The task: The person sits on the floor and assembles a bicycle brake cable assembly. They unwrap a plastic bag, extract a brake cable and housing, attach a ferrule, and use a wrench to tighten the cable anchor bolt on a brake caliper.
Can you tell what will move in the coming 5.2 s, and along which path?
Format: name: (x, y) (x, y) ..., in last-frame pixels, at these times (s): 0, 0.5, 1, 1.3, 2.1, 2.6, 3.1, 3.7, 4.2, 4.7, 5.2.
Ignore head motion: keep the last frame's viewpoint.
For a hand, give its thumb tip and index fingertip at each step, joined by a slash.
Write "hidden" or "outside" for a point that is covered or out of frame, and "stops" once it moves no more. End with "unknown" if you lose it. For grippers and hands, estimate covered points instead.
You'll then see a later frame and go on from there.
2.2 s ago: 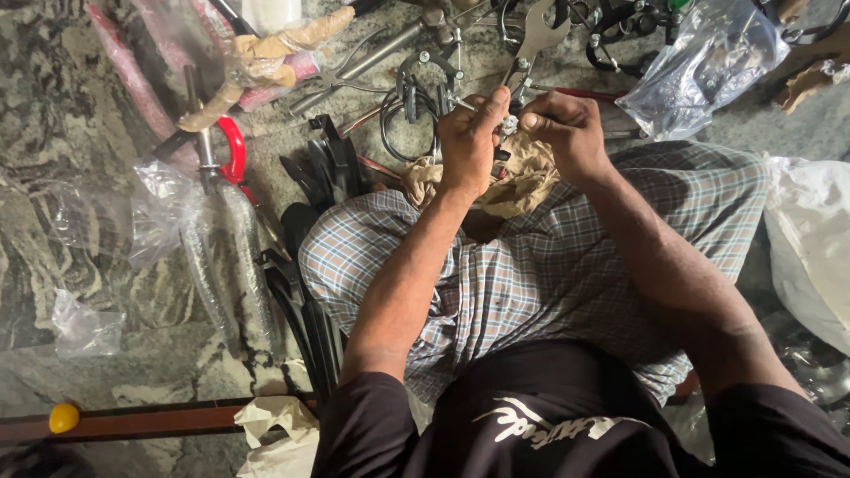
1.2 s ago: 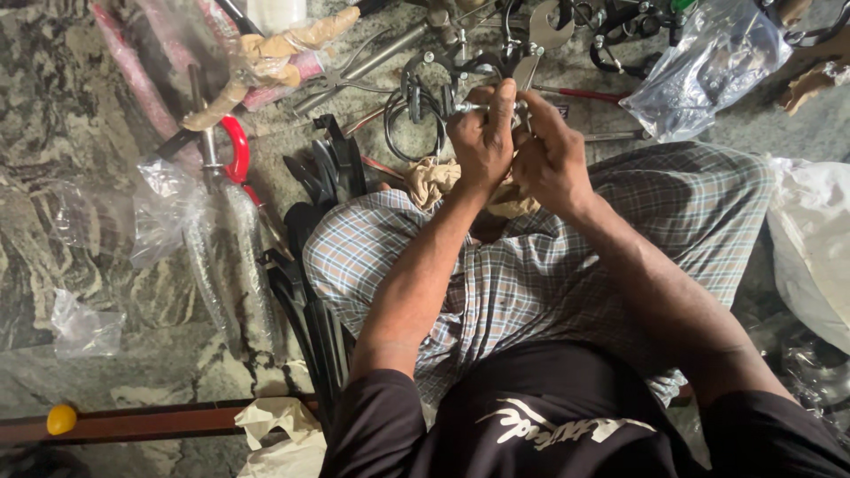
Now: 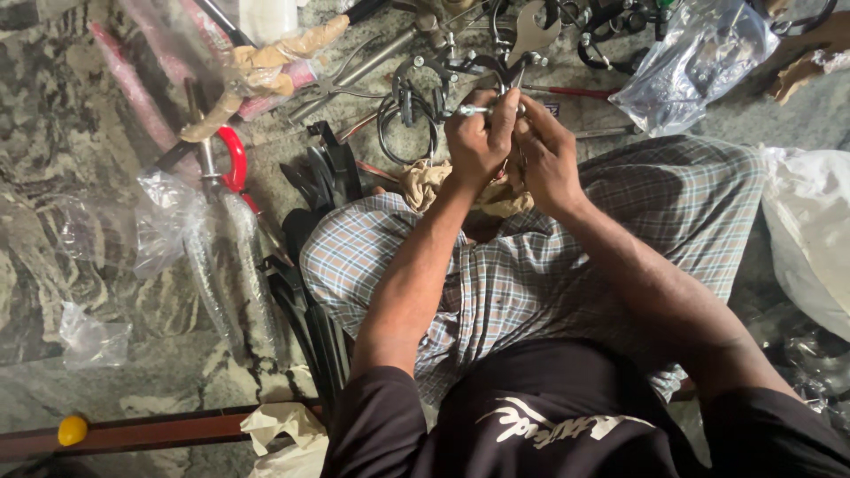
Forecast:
black brake caliper: (502, 77) (517, 89) (527, 95) (537, 86) (754, 61) (771, 69) stops
black brake caliper: (420, 88) (420, 88) (420, 88) (420, 88) (420, 88) (415, 92) (421, 88) (509, 106) (505, 111) (493, 110) (492, 118)
small silver spanner: hidden hidden (554, 94) (573, 82) (540, 92) (521, 97) (503, 111) (552, 72) (539, 77) (510, 118) (506, 129)
left hand: (511, 94)/(507, 101) (484, 70)/(508, 105) (490, 79)/(512, 103) (500, 81)/(511, 88) (468, 78)/(465, 76) (378, 85)/(371, 80) (415, 91)/(389, 73) (501, 134)/(495, 131) (482, 115)/(493, 121) (470, 105)/(484, 108) (484, 112)/(494, 125)
right hand: (522, 126)/(513, 96) (558, 94)/(562, 63) (533, 107)/(557, 114) (565, 88)/(578, 93) (773, 42)/(762, 43) (519, 102)/(514, 113) (503, 123)/(499, 115) (547, 86)/(530, 82) (535, 96)/(528, 90) (519, 128)/(512, 120) (513, 133)/(509, 122)

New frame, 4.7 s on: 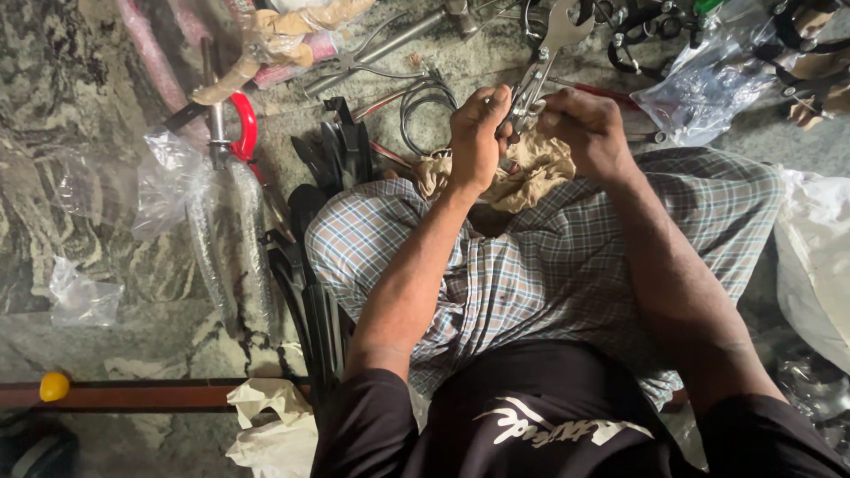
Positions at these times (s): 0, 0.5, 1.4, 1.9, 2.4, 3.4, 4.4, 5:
black brake caliper: (526, 98) (525, 105) (539, 133) (532, 119) (505, 102) (516, 111) (498, 112) (500, 113)
small silver spanner: (539, 109) (534, 120) (590, 83) (569, 100) (543, 99) (534, 122) (534, 112) (536, 98)
left hand: (501, 92)/(513, 97) (515, 100)/(523, 115) (527, 118)/(543, 144) (552, 153)/(553, 102) (511, 120)/(512, 84) (516, 138)/(522, 96) (526, 120)/(512, 93) (529, 122)/(518, 101)
right hand: (548, 120)/(541, 112) (541, 125)/(538, 114) (581, 88)/(561, 90) (550, 117)/(545, 106) (553, 118)/(548, 110) (535, 137)/(532, 130) (526, 119)/(529, 126) (520, 122)/(530, 119)

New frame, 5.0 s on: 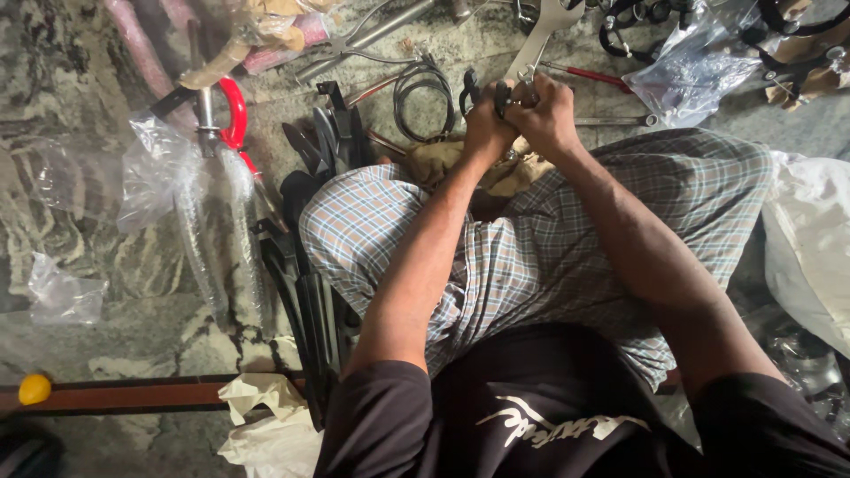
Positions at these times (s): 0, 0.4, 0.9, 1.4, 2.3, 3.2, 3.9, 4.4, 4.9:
black brake caliper: (494, 96) (499, 93) (510, 92) (509, 99) (510, 92) (506, 101) (512, 100) (503, 102) (498, 101)
small silver spanner: (530, 80) (538, 78) (544, 75) (548, 73) (529, 94) (533, 97) (533, 102) (527, 111) (517, 112)
left hand: (522, 106)/(510, 84) (527, 115)/(510, 97) (521, 110)/(510, 90) (490, 77)/(503, 88) (483, 66)/(506, 102) (486, 73)/(503, 111) (494, 71)/(523, 112) (481, 74)/(501, 104) (476, 66)/(501, 101)
right hand: (513, 105)/(524, 102) (522, 99)/(533, 93) (524, 92)/(535, 96) (537, 92)/(534, 85) (515, 99)/(526, 87) (528, 102)/(536, 103) (551, 104)/(534, 104) (524, 116)/(528, 113) (520, 120)/(517, 114)

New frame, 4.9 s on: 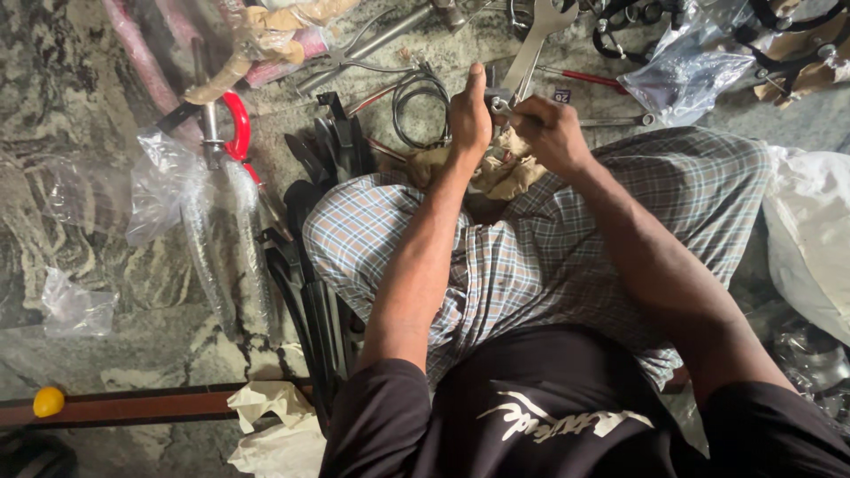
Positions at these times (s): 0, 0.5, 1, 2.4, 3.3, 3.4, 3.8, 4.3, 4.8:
black brake caliper: (497, 104) (507, 102) (508, 106) (506, 107) (487, 94) (500, 100) (511, 107) (520, 120) (516, 119)
small silver spanner: (515, 113) (525, 104) (526, 107) (522, 109) (562, 62) (562, 64) (546, 80) hidden hidden
left hand: (473, 70)/(499, 104) (493, 69)/(502, 100) (495, 69)/(497, 116) (491, 71)/(498, 116) (466, 72)/(481, 94) (486, 80)/(489, 103) (501, 102)/(511, 96) (516, 118)/(526, 114) (502, 118)/(513, 115)
right hand: (518, 121)/(515, 115) (540, 110)/(528, 106) (535, 104)/(539, 104) (525, 108)/(533, 105) (559, 75)/(551, 74) (563, 76)/(551, 73) (553, 103)/(541, 70) (555, 119)/(544, 110) (541, 122)/(533, 116)

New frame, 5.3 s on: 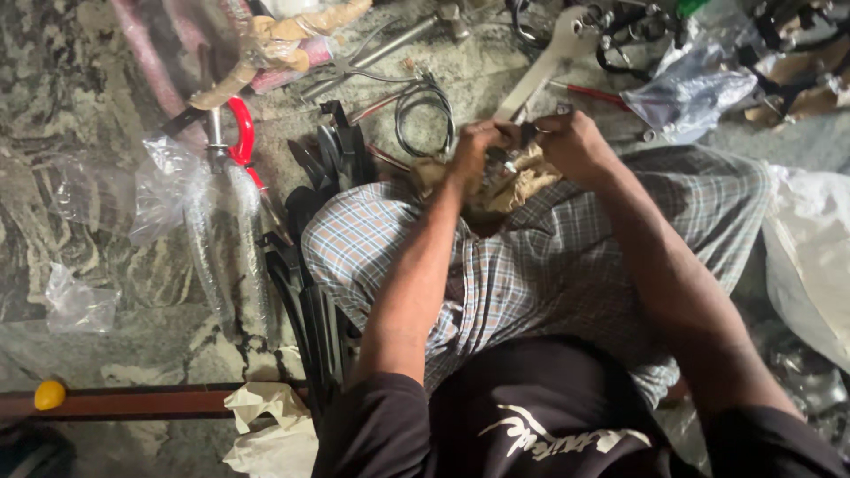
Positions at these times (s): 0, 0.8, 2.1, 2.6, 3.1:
black brake caliper: (513, 141) (521, 155) (521, 134) (524, 139) (532, 136)
small silver spanner: hidden hidden (551, 119) (548, 121) (568, 111)
left hand: (509, 144)/(519, 135) (518, 143)/(531, 140) (494, 107)/(519, 132) (520, 115)/(528, 115) (520, 130)/(524, 144)
right hand: (546, 143)/(536, 136) (559, 151)/(548, 145) (552, 139)/(542, 133) (543, 119)/(547, 133) (557, 114)/(555, 126)

